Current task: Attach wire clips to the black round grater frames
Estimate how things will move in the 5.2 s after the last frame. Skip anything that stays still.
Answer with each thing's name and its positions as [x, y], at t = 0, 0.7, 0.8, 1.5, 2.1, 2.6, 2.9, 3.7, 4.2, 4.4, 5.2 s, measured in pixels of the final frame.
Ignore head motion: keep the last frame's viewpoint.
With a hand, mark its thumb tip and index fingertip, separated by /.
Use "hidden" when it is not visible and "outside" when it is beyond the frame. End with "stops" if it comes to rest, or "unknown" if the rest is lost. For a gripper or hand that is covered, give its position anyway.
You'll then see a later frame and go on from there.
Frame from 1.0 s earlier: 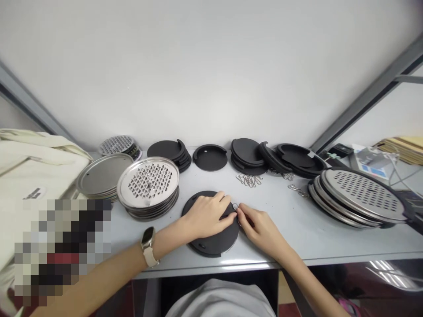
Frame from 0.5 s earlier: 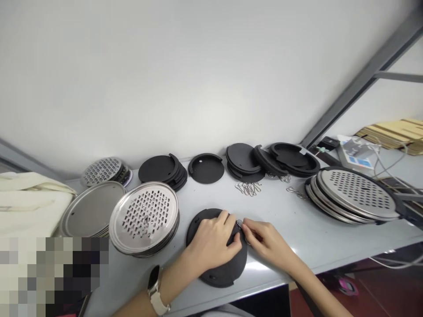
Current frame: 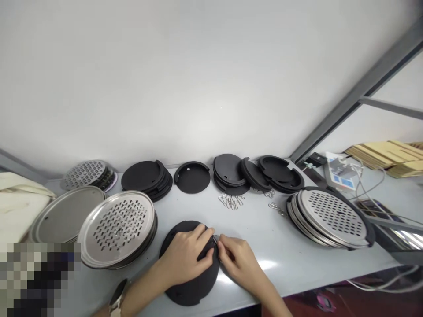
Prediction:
black round grater frame: [189, 262] [190, 265] [190, 268] [188, 271] [186, 275] [187, 274] [188, 275] [183, 270] [183, 269] [186, 279] [187, 272]
metal wire clip: [216, 239] [217, 241] [216, 244] [215, 245] [217, 245] [217, 245] [217, 246] [222, 248] [220, 250] stops
left hand: [210, 251]/[216, 239] [211, 255]/[216, 239] [212, 256]/[216, 240] [213, 261]/[215, 245] [213, 266]/[220, 246] [212, 265]/[222, 247] [213, 266]/[224, 251] [209, 258]/[221, 248] [211, 264]/[202, 254] [212, 275]/[208, 265] [214, 264]/[217, 248]
right hand: [220, 245]/[228, 258] [219, 248]/[223, 261] [219, 248]/[222, 260] [219, 251]/[221, 262] [219, 254]/[220, 262] [219, 254]/[218, 260] [219, 254]/[219, 261] [223, 254]/[234, 266] [222, 255]/[232, 268] [220, 258]/[226, 270] [219, 259]/[222, 268]

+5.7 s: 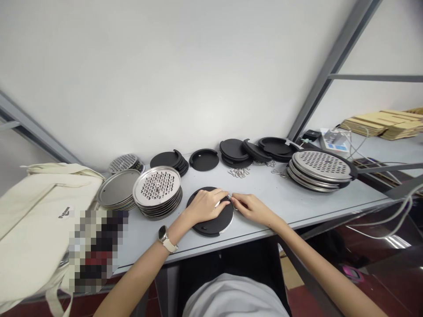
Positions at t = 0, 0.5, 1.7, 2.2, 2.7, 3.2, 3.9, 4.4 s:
left hand: [228, 202]/[230, 195] [228, 203]/[231, 197] [225, 200]/[230, 198] [225, 199]/[220, 197] [225, 200]/[226, 191] [226, 201]/[228, 194] stops
right hand: [232, 200]/[235, 209] [232, 201]/[237, 209] [236, 195]/[245, 204] [233, 196]/[242, 205] [229, 197]/[233, 206] [230, 198]/[234, 207] stops

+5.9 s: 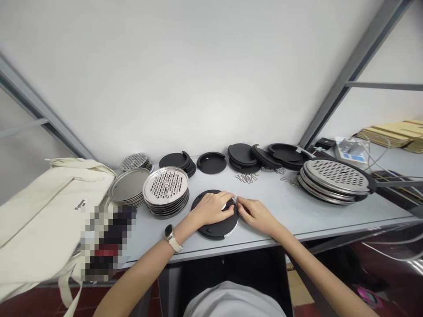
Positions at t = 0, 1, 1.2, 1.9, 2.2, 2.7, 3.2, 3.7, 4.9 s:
right hand: [239, 206]/[241, 213] [237, 207]/[241, 213] [237, 206]/[240, 212] [238, 204]/[237, 205] [239, 202]/[236, 197] [240, 202]/[238, 204] [237, 202]/[240, 210] [238, 204]/[237, 210] [238, 206]/[243, 216]

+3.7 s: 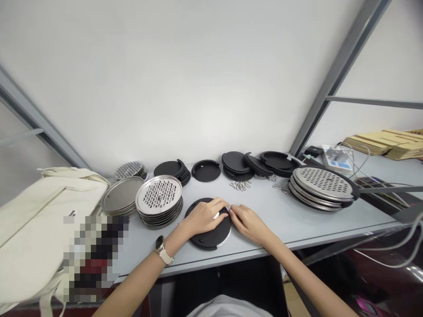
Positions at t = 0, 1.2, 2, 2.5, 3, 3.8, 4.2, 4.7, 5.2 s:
right hand: [231, 212]/[231, 219] [231, 214]/[236, 224] [231, 212]/[231, 221] [231, 214]/[233, 223] [230, 214]/[237, 226] [231, 215]/[235, 223] [231, 214]/[236, 224] stops

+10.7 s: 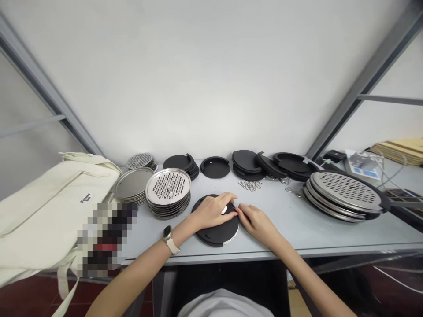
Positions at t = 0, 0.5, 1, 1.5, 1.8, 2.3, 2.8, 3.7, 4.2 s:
black round grater frame: [215, 220] [216, 220] [216, 220] [216, 220] [215, 219] [216, 220] [216, 220] [211, 212] [213, 220]
left hand: [237, 214]/[238, 199] [237, 214]/[240, 202] [237, 214]/[242, 200] [237, 214]/[243, 203] [237, 214]/[242, 203] [237, 215]/[243, 204] [238, 215]/[243, 205] [230, 202]/[230, 192] [233, 215]/[227, 210]
right hand: [239, 210]/[243, 219] [239, 212]/[246, 223] [239, 213]/[245, 224] [239, 213]/[244, 224] [240, 214]/[244, 224] [240, 214]/[246, 225] [241, 215]/[245, 224] [245, 211]/[251, 223] [244, 209]/[250, 219]

